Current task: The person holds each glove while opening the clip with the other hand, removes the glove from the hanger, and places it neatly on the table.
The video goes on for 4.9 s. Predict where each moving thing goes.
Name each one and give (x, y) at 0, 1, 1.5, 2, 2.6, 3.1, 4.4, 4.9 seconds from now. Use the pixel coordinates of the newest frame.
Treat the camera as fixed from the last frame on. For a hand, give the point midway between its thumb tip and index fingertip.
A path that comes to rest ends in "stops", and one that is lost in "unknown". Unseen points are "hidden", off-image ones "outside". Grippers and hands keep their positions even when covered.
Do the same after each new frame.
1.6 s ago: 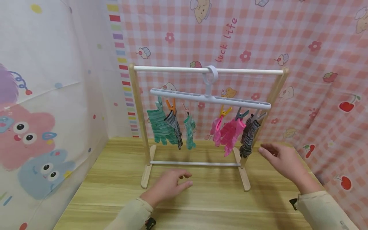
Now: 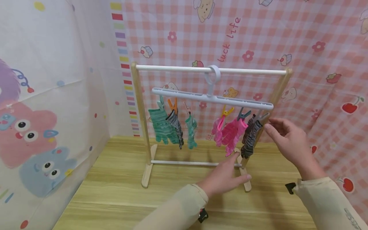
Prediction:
gray striped glove: (251, 137) (249, 133) (249, 133) (253, 139) (250, 151) (248, 152) stops
gray clothespin: (262, 117) (262, 117) (259, 119) (258, 123) (257, 127) (258, 133) stops
left hand: (242, 161) (247, 138) (245, 143) (245, 149) (246, 151) (242, 151) (243, 152) (245, 154)
right hand: (263, 122) (262, 117) (260, 118) (256, 120) (251, 125) (252, 131) stops

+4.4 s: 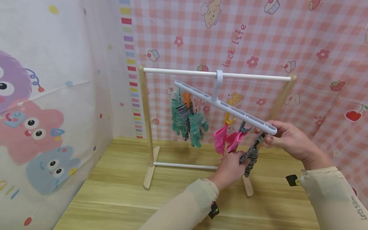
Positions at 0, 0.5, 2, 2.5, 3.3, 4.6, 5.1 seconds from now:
gray striped glove: (251, 157) (250, 160) (229, 179) (219, 181) (191, 181) (169, 203) (169, 204)
left hand: (246, 157) (247, 158) (230, 175) (220, 176) (188, 175) (167, 198) (159, 197)
right hand: (255, 135) (254, 135) (258, 131) (261, 131) (261, 134) (246, 146) (246, 147)

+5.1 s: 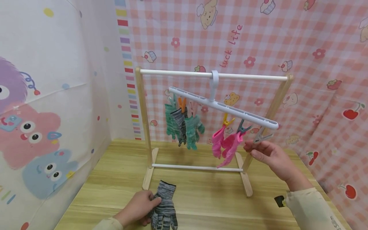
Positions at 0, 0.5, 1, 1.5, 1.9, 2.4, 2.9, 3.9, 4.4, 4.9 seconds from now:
gray striped glove: (164, 207) (159, 207) (160, 207) (157, 198) stops
left hand: (158, 199) (153, 197) (154, 193) (157, 190) (165, 184) (174, 170) (197, 165) (233, 146) stops
right hand: (245, 147) (245, 146) (247, 146) (247, 146) (250, 144) (252, 142) (249, 141) (244, 129) (243, 132) (239, 129)

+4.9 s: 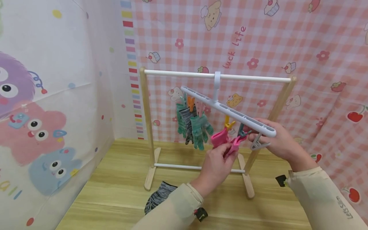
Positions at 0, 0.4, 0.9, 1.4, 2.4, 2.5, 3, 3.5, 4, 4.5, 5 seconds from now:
pink glove: (233, 149) (234, 149) (234, 151) (235, 152) (234, 155) (233, 155) (232, 156) (232, 158) (232, 162) (231, 167) (216, 188)
left hand: (233, 148) (233, 151) (233, 151) (233, 152) (232, 153) (230, 152) (229, 153) (229, 155) (230, 161) (229, 165) (217, 181)

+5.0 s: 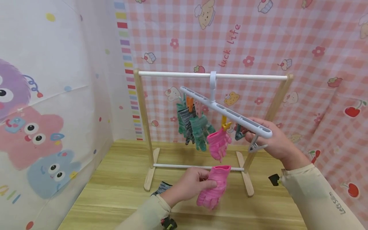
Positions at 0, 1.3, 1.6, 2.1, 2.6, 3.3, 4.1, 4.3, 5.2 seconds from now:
pink glove: (214, 187) (183, 207) (182, 209) (180, 210) (179, 209) (176, 209) (174, 213) stops
left hand: (215, 180) (183, 196) (180, 197) (177, 194) (175, 196) (173, 191) (152, 154) (160, 153) (199, 146)
right hand: (236, 131) (235, 136) (235, 136) (235, 136) (235, 137) (236, 137) (238, 135) (239, 133) (232, 121)

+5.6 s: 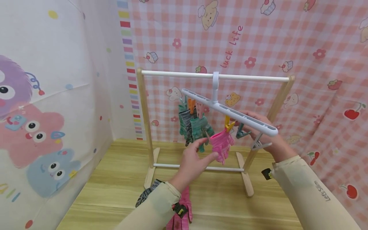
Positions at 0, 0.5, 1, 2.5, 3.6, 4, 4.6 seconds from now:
pink glove: (221, 145) (221, 145) (221, 146) (221, 149) (215, 154) (212, 159) (209, 183)
left hand: (211, 144) (220, 143) (218, 145) (215, 148) (209, 151) (206, 155) (206, 175)
right hand: (231, 120) (230, 120) (230, 123) (223, 128) (222, 124) (224, 126) (224, 129)

